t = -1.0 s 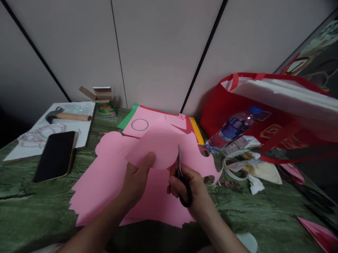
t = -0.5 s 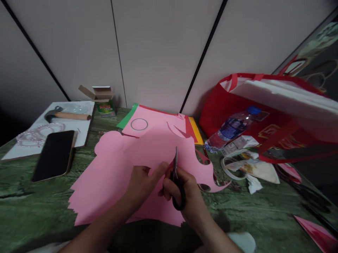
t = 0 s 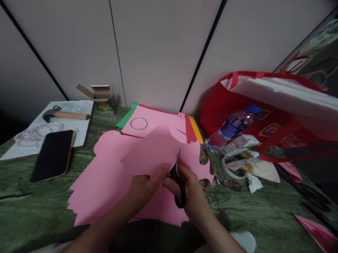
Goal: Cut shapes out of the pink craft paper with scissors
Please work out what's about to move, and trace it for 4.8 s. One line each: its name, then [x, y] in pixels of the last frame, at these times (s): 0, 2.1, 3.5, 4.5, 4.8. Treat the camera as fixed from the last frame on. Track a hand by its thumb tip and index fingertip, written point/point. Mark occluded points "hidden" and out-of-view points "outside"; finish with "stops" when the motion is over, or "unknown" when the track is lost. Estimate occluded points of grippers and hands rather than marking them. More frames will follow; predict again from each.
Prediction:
right hand: [160, 180]/[168, 179] [158, 182]/[165, 183] [155, 189]/[167, 181] [158, 183]/[166, 181] [158, 182]/[166, 181]

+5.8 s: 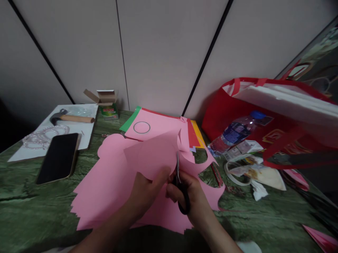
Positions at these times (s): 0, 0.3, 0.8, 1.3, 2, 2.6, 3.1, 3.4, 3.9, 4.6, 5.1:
black-handled scissors: [179, 184] [179, 184] [179, 185] [175, 188] [179, 187] [180, 187] [180, 187] [180, 186] [180, 186] [183, 201] [198, 181]
pink paper piece with traced circle: [156, 156] [156, 155] [156, 154] [151, 156] [156, 160] [156, 162] [156, 161] [157, 161] [157, 158] [137, 149] [140, 150]
jagged pink paper offcut: hidden hidden hidden hidden hidden hidden hidden hidden hidden [183, 163] [180, 169]
left hand: [167, 169]/[171, 185] [167, 167]/[170, 183] [167, 166]/[170, 187] [165, 165]/[166, 181] [169, 171]/[170, 175] [171, 171]/[171, 181] [171, 172]/[170, 189] [169, 171]/[169, 187] [169, 171]/[170, 188] [151, 154]/[152, 166] [155, 156]/[157, 168]
right hand: [162, 185]/[169, 185] [163, 185]/[169, 186] [164, 185]/[170, 187] [158, 190]/[165, 194] [162, 188]/[170, 187] [163, 191]/[173, 188] [164, 187]/[170, 189] [164, 188]/[169, 189] [164, 187]/[168, 186] [171, 218]/[173, 203] [183, 186]/[190, 179]

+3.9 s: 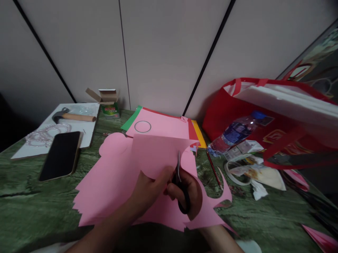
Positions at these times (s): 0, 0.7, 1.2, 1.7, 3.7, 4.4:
black-handled scissors: [180, 184] [183, 198] [198, 179] hidden [176, 190] [180, 178]
pink paper piece with traced circle: [158, 156] [139, 147] [142, 148] [142, 149] [142, 140] [157, 150]
jagged pink paper offcut: hidden [183, 161] [181, 168] [182, 172] [181, 211] [181, 211]
left hand: [170, 169]/[170, 185] [152, 153]/[154, 164] [157, 154]/[158, 166] [158, 154]/[164, 164] [159, 149]/[161, 145] [166, 164]/[171, 175]
right hand: [164, 185]/[168, 184] [172, 215]/[173, 201] [183, 184]/[191, 178] unknown

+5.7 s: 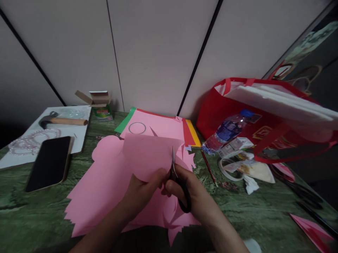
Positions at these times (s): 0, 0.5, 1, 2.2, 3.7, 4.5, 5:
pink paper piece with traced circle: [150, 156] [150, 155] [150, 154] [149, 149] [149, 157] [149, 153] [149, 152]
left hand: [165, 170]/[165, 186] [165, 169]/[160, 187] [163, 170]/[159, 186] [153, 162]/[151, 180] [162, 167]/[162, 184] [161, 167]/[157, 186] [157, 166]/[151, 182]
right hand: [162, 182]/[169, 185] [161, 180]/[167, 185] [161, 180]/[169, 186] [161, 178]/[168, 186] [156, 186]/[162, 185] [159, 181]/[164, 185] [159, 182]/[167, 187]

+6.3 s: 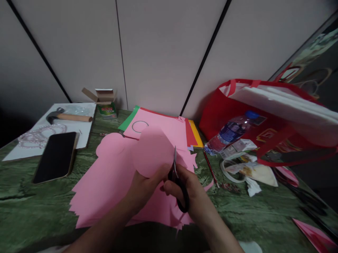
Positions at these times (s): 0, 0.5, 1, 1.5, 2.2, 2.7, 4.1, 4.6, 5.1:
pink paper piece with traced circle: [154, 152] [154, 153] [154, 152] [153, 151] [153, 149] [151, 150] [147, 151] [153, 154] [153, 154]
left hand: [167, 165]/[166, 185] [167, 167]/[166, 178] [166, 166]/[168, 183] [167, 166]/[169, 184] [165, 160]/[168, 181] [165, 164]/[167, 183] [161, 160]/[160, 174] [166, 167]/[166, 184] [167, 168]/[166, 187]
right hand: [159, 184]/[165, 179] [159, 185]/[167, 181] [159, 184]/[167, 182] [160, 183]/[166, 183] [161, 179]/[166, 182] [161, 180]/[167, 186] [158, 184]/[164, 190] [157, 185]/[165, 182] [157, 185]/[165, 182]

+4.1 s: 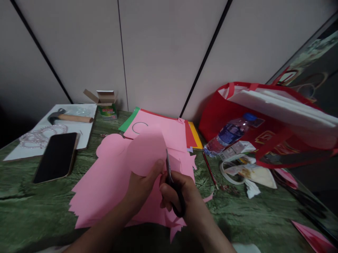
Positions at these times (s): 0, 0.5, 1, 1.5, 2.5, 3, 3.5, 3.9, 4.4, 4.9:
pink paper piece with traced circle: [147, 152] [153, 155] [153, 154] [152, 155] [154, 152] [153, 151] [152, 153] stops
left hand: [161, 161]/[160, 174] [166, 168]/[165, 185] [167, 168]/[166, 187] [166, 168]/[168, 186] [163, 164]/[161, 176] [162, 162]/[157, 175] [165, 163]/[162, 180] [166, 166]/[165, 181] stops
right hand: [157, 184]/[163, 191] [157, 185]/[165, 183] [157, 185]/[165, 183] [158, 185]/[167, 185] [161, 179]/[168, 186] [160, 180]/[166, 187] stops

